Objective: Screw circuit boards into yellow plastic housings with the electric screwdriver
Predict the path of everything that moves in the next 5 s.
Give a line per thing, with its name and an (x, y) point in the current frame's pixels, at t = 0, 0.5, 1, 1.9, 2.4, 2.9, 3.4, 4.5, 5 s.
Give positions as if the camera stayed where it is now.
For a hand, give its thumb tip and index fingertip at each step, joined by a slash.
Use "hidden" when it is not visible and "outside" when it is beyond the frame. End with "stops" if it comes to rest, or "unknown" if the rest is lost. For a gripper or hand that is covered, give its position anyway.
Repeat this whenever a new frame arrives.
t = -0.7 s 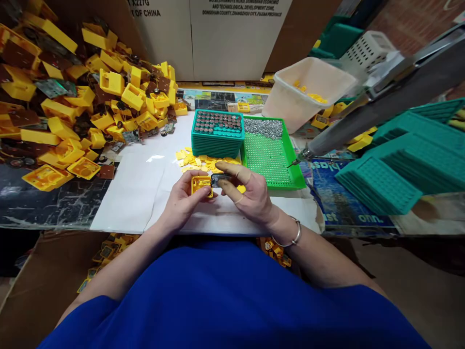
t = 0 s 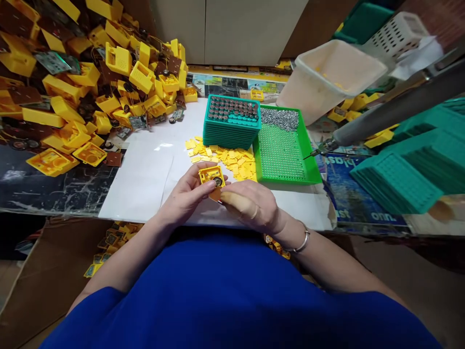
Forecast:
yellow plastic housing: (211, 177) (211, 182) (214, 189) (218, 188) (221, 188) (247, 191) (249, 189) (249, 191) (249, 197)
small circuit board with wired buzzer: (216, 193) (214, 202) (214, 191) (219, 190) (219, 188) (240, 195) (240, 196) (247, 192) (249, 198)
gray electric screwdriver: (392, 109) (392, 109) (392, 109) (392, 109) (392, 109) (457, 71) (420, 108) (404, 123) (353, 151)
left hand: (219, 182)/(217, 167) (217, 188)/(216, 171) (218, 192)/(223, 179) (219, 192)/(225, 177) (219, 192)/(224, 178) (249, 188)/(255, 182) (249, 187)/(255, 183) (248, 192)/(255, 181) (247, 196)/(252, 190)
right hand: (225, 202)/(216, 201) (226, 212)/(214, 211) (219, 189)/(208, 184) (220, 185)/(219, 188) (378, 168)/outside (365, 115)/(364, 117) (332, 131)/(304, 142) (314, 151)/(293, 161) unknown

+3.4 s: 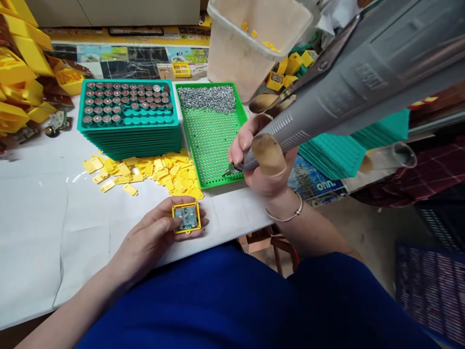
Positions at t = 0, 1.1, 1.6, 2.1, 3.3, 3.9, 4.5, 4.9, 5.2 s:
yellow plastic housing: (186, 218) (187, 220) (197, 216) (185, 230) (187, 225) (116, 247) (117, 247) (100, 255) (101, 245)
small circuit board with wired buzzer: (186, 218) (187, 220) (198, 216) (186, 232) (187, 225) hidden hidden hidden hidden
gray electric screwdriver: (349, 87) hidden hidden (216, 252) hidden hidden hidden hidden hidden
bunch of button batteries: hidden hidden hidden hidden hidden hidden hidden (88, 102) (89, 227)
left hand: (184, 217)/(194, 203) (183, 224)/(193, 202) (194, 216)/(199, 206) (178, 216)/(188, 202) (186, 229)/(191, 208) (122, 240)/(126, 226) (98, 239)/(121, 224) (104, 279)/(103, 231) (126, 259)/(99, 218)

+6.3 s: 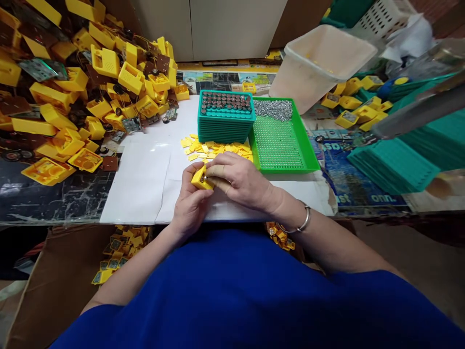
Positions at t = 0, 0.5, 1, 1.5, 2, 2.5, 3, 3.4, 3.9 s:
yellow plastic housing: (202, 179) (207, 188) (192, 193) (207, 190) (222, 184) (227, 185) (239, 186) (247, 182) (247, 180)
gray electric screwdriver: (418, 109) (418, 109) (418, 109) (418, 109) (418, 109) (418, 109) (419, 75) (419, 52) (390, 78)
small yellow battery cover: hidden hidden hidden (223, 180) (228, 180) (226, 181) (238, 180) (247, 176) (247, 175)
bunch of button batteries: (204, 176) (203, 183) (190, 186) (205, 183) (217, 180) hidden hidden hidden hidden
left hand: (214, 193)/(202, 164) (208, 190)/(208, 175) (195, 187)/(197, 181) (210, 184)/(212, 178) (224, 183)/(225, 173) (232, 187)/(235, 171) (240, 182)/(244, 173) (262, 176)/(254, 177) (260, 175)/(255, 175)
right hand: (207, 178)/(205, 183) (204, 172)/(212, 170) (208, 163)/(209, 164) (223, 187)/(222, 178) (233, 179)/(226, 177) (231, 183)/(230, 183) unknown

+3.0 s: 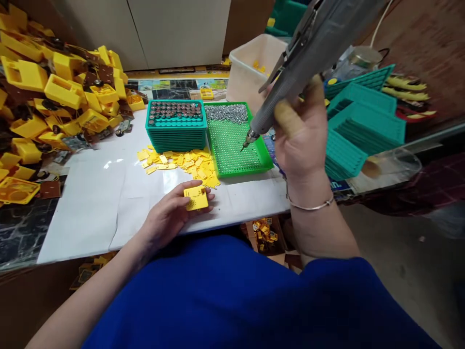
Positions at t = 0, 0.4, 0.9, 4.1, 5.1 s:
yellow plastic housing: (195, 199) (204, 193) (204, 191) hidden hidden
yellow plastic housing: (17, 191) hidden hidden (80, 222) (123, 214)
small circuit board with wired buzzer: (49, 190) (49, 190) hidden (89, 199) (143, 198)
gray electric screwdriver: (299, 94) (302, 72) (291, 93) hidden (289, 109)
small yellow battery cover: (194, 193) (204, 187) (204, 186) hidden hidden
left hand: (194, 195)/(201, 183) (216, 186)/(212, 186) (215, 184)/(213, 185) (82, 236)/(90, 233) (132, 222)/(137, 222)

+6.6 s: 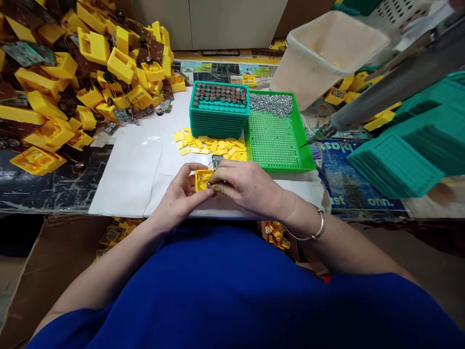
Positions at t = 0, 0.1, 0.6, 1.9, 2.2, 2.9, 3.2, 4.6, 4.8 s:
yellow plastic housing: (205, 181) (203, 179) (201, 187) (196, 176) (198, 179) (195, 178) (196, 178) (200, 186) (201, 186)
small circuit board with wired buzzer: (217, 161) (214, 160) (211, 177) (198, 197) (202, 196) (200, 194) (198, 195) (200, 187) (200, 187)
left hand: (217, 190)/(208, 171) (215, 187)/(204, 170) (206, 193)/(206, 174) (204, 177)/(199, 165) (206, 180)/(200, 166) (202, 179)/(199, 165) (199, 169)/(199, 165) (196, 184)/(206, 174) (198, 186)/(207, 174)
right hand: (212, 183)/(212, 187) (212, 182)/(208, 186) (219, 184)/(208, 173) (209, 201)/(198, 199) (208, 202)/(191, 209) (210, 197)/(197, 200) (210, 203)/(200, 203) (202, 188)/(195, 181) (201, 187)/(195, 183)

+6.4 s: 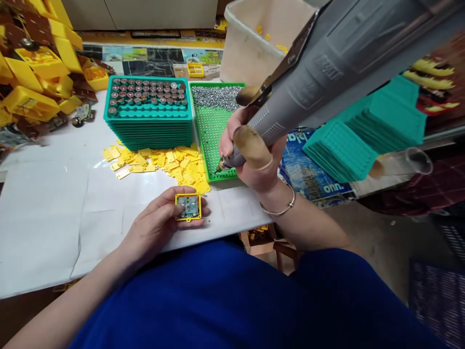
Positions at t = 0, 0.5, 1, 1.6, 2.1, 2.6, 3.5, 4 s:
yellow plastic housing: (188, 207) (188, 206) (190, 208) (189, 209) (188, 209) (143, 221) (137, 222) (131, 217)
small circuit board with wired buzzer: (188, 207) (188, 206) (190, 208) (189, 209) (188, 209) (135, 228) hidden hidden
gray electric screwdriver: (327, 73) (336, 56) (309, 136) (284, 133) hidden hidden hidden hidden
bunch of button batteries: hidden hidden hidden hidden hidden hidden (158, 112) (128, 212)
left hand: (188, 205)/(194, 193) (186, 207)/(193, 192) (188, 210)/(195, 191) (187, 210)/(195, 192) (189, 214)/(195, 194) (149, 215)/(151, 196) (143, 239)/(139, 203) (146, 231)/(131, 196)
right hand: (233, 123)/(236, 140) (224, 128)/(228, 141) unknown

